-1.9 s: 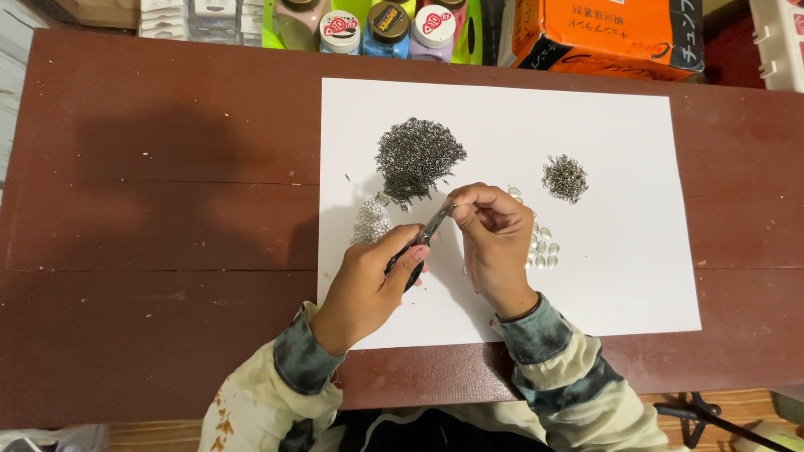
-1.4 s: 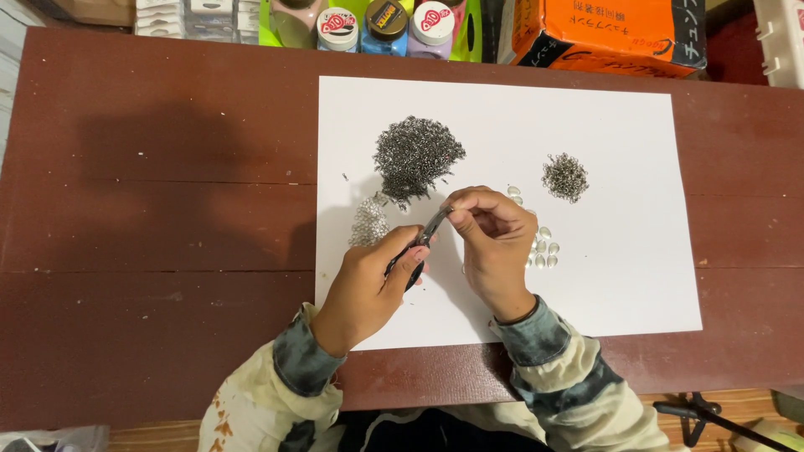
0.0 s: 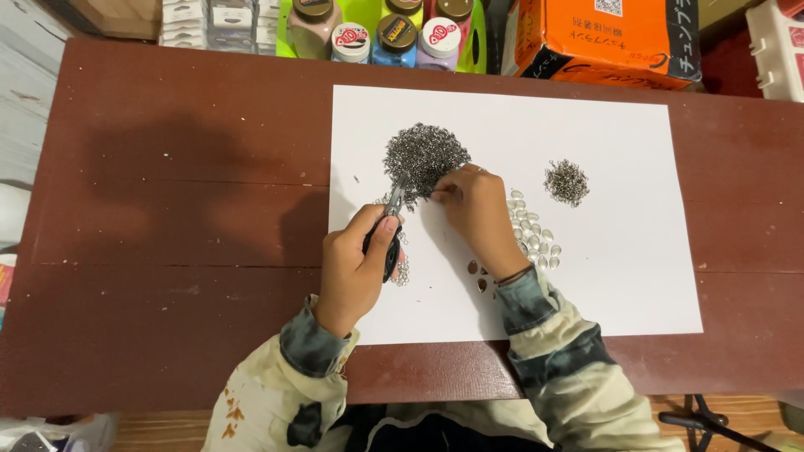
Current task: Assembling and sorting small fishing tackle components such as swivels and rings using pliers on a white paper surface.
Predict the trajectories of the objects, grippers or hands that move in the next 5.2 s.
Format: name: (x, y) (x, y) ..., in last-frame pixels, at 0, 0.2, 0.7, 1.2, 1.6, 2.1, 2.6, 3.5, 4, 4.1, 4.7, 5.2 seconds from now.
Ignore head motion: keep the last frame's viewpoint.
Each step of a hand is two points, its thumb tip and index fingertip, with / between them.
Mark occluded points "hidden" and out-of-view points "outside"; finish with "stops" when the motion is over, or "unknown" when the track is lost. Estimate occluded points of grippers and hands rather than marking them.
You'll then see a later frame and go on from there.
black-handled pliers: (391, 218) (391, 218) (394, 220) (403, 222) (412, 232) stops
small dark swivel: hidden hidden (448, 176) (444, 186) (442, 193) (446, 204) (448, 211) (445, 208) stops
left hand: (388, 219)/(403, 227) (389, 218)/(404, 226) (392, 220)/(405, 228) (400, 227)/(414, 239) (409, 236)/(422, 245) (414, 246)/(428, 254) (413, 241)/(418, 229) (415, 243)/(414, 226) (414, 241)/(411, 228) (415, 240)/(411, 227) (415, 243)/(419, 251) (413, 242)/(418, 253)
right hand: (434, 194)/(435, 194) (435, 191)/(436, 193) (454, 172)/(449, 173) (444, 191)/(448, 182) (442, 198)/(449, 184) (444, 202)/(448, 183) (446, 207)/(454, 163) (448, 203)/(460, 153) (448, 204)/(459, 152) (449, 203)/(458, 151) (448, 204)/(459, 148) (448, 206)/(462, 145)

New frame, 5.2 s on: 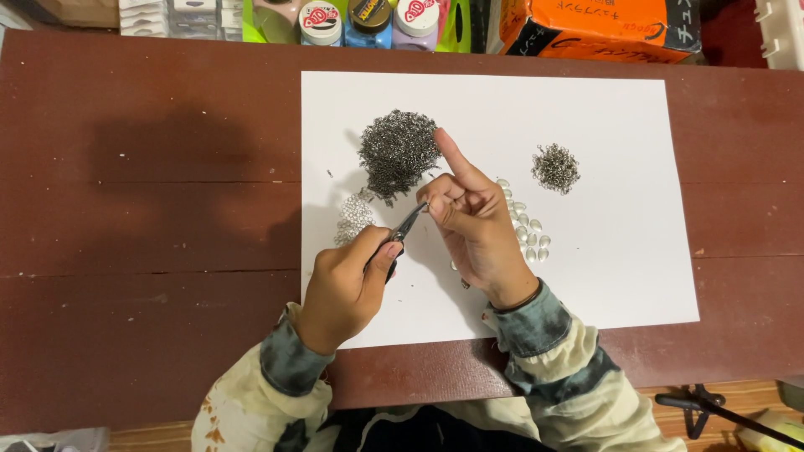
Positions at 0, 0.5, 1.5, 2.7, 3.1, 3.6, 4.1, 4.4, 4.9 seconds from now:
black-handled pliers: (393, 237) (391, 237) (394, 239) (324, 203) (317, 205) (323, 202) (325, 203) (324, 204) (355, 223)
left hand: (391, 244)/(398, 255) (389, 244)/(398, 253) (390, 243)/(398, 260) (323, 208)/(341, 216) (317, 206)/(334, 217) (322, 205)/(336, 215) (323, 208)/(339, 221) (322, 210)/(336, 221) (352, 227)/(366, 230)
right hand: (428, 204)/(442, 137) (431, 199)/(448, 133) (424, 202)/(457, 128) (415, 195)/(413, 197) (381, 233)/(383, 229) (391, 239)/(388, 238) (387, 236)/(389, 237) (395, 235)/(394, 233) (399, 213)/(398, 218)

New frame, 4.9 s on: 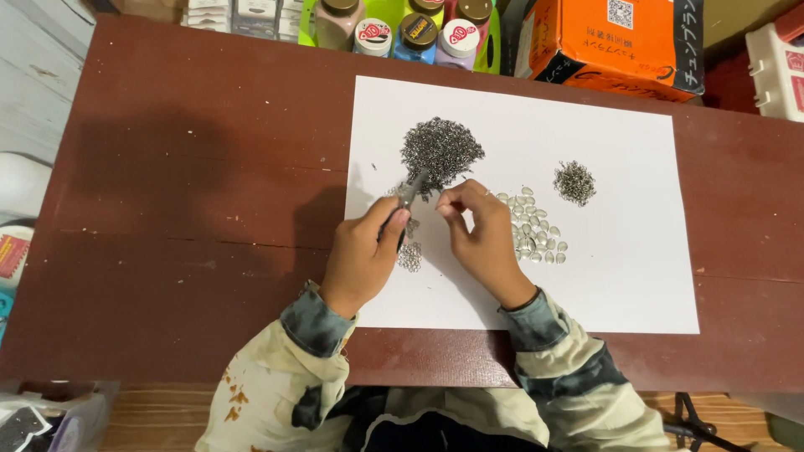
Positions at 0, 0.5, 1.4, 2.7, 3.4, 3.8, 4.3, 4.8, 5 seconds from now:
black-handled pliers: (402, 207) (425, 227) (430, 230) (432, 234) (435, 239) (438, 241) (443, 243) (442, 251) (442, 252)
small silver split ring: (438, 207) (459, 199) (460, 204) (460, 204) (465, 206) (468, 208) (472, 213) (473, 220) (473, 220)
left hand: (400, 210)/(410, 215) (424, 235)/(427, 229) (431, 241)/(427, 234) (429, 244)/(432, 250) (431, 241)/(439, 258) (435, 243)/(443, 263) (440, 247)/(446, 272) (442, 252)/(444, 279) (443, 252)/(445, 280)
right hand: (439, 205)/(438, 209) (460, 195)/(456, 202) (459, 201)/(459, 204) (462, 203)/(463, 200) (466, 203)/(470, 204) (469, 209)/(476, 196) (473, 208)/(483, 184) (475, 217)/(489, 189) (476, 217)/(490, 189)

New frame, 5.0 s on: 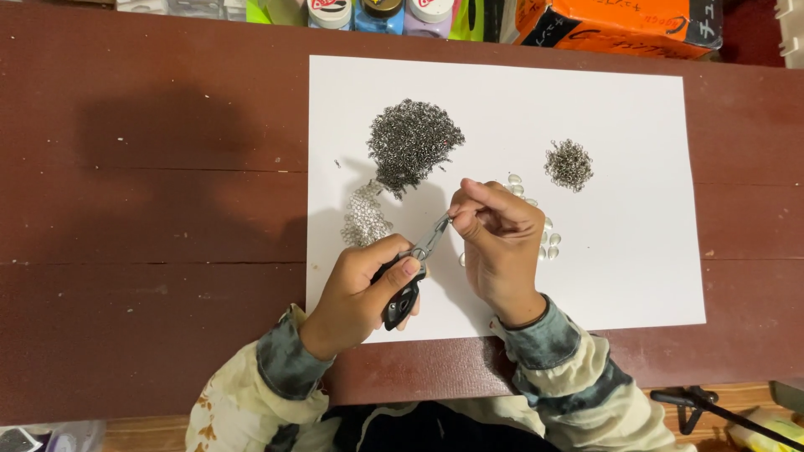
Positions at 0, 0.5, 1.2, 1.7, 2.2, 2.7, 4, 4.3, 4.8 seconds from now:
left hand: (415, 259)/(420, 288) (414, 262)/(419, 292) (407, 263)/(407, 293) (403, 257)/(403, 280) (390, 254)/(398, 242) (403, 261)/(405, 255) (400, 262)/(399, 268) (399, 262)/(397, 274) (399, 261)/(396, 258)
right hand: (452, 214)/(466, 181) (454, 217)/(469, 180) (441, 219)/(456, 179) (441, 217)/(481, 145) (444, 217)/(475, 142) (444, 218)/(477, 140) stops

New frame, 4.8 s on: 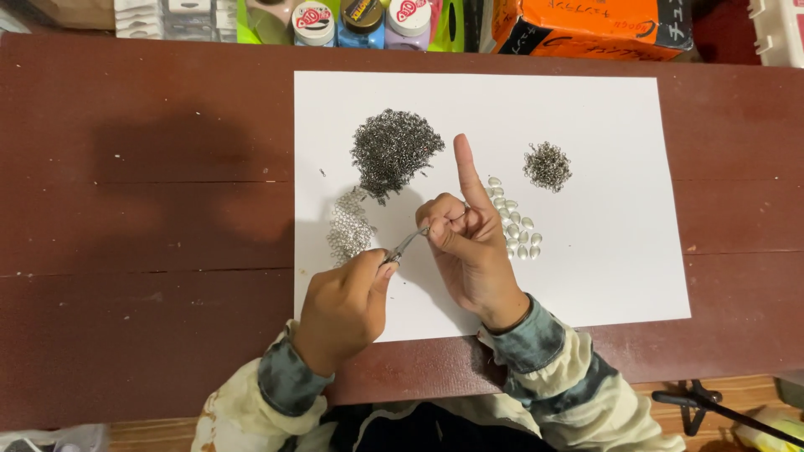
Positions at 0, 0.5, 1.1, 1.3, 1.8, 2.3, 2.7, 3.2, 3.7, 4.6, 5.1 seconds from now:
black-handled pliers: (391, 257) (444, 256) (490, 274) (476, 272) (463, 275) (472, 243) (549, 212) (524, 148) (310, 177) (310, 190) (311, 190)
small silver split ring: (423, 230) (472, 237) (546, 248) (528, 244) (512, 246) (539, 236) hidden hidden hidden hidden hidden
left hand: (388, 265)/(386, 264) (442, 272)/(444, 273) (482, 292)/(475, 298) (471, 289)/(462, 299) (454, 291)/(451, 293) (469, 262)/(469, 253) (569, 206)/(572, 206) (544, 156)/(539, 130) (322, 172)/(331, 171) (318, 189)/(331, 200) (317, 189)/(333, 200)
right hand: (427, 224)/(464, 145) (516, 228)/(575, 135) (555, 244)/(611, 144) (534, 239)/(590, 138) (517, 245)/(570, 140) (549, 231)/(604, 144) (574, 191)/(680, 115) (583, 163)/(636, 96) (423, 206)/(419, 191) (412, 172)/(408, 174) (409, 169)/(400, 170)

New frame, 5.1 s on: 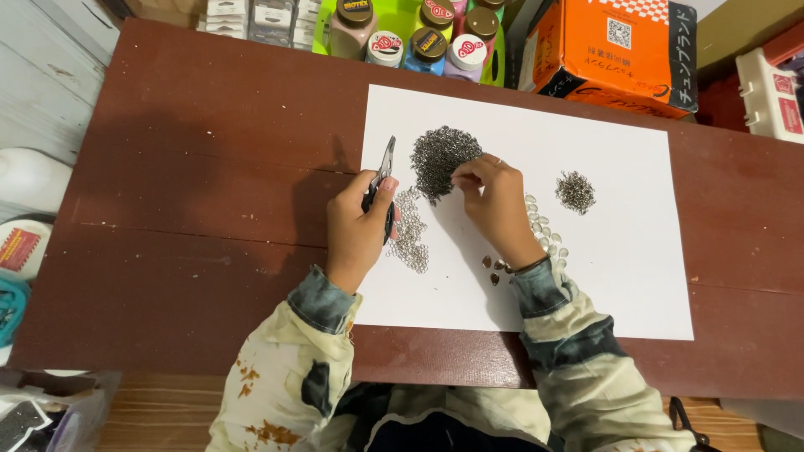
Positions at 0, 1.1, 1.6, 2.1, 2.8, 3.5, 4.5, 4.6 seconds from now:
black-handled pliers: (382, 181) (378, 183) (381, 184) (425, 210) (440, 222) stops
small dark swivel: hidden hidden hidden (453, 185) (469, 193) stops
left hand: (389, 180)/(398, 193) (384, 181)/(394, 193) (388, 184)/(397, 195) (426, 214)/(437, 206) (438, 226)/(447, 220) (437, 229)/(443, 233) (440, 234)/(444, 228) (441, 234)/(445, 226)
right hand: (458, 180)/(451, 179) (417, 198)/(417, 197) (433, 188)/(428, 187) (454, 179)/(454, 182) (470, 188)/(471, 191) (469, 192)/(468, 190) stops

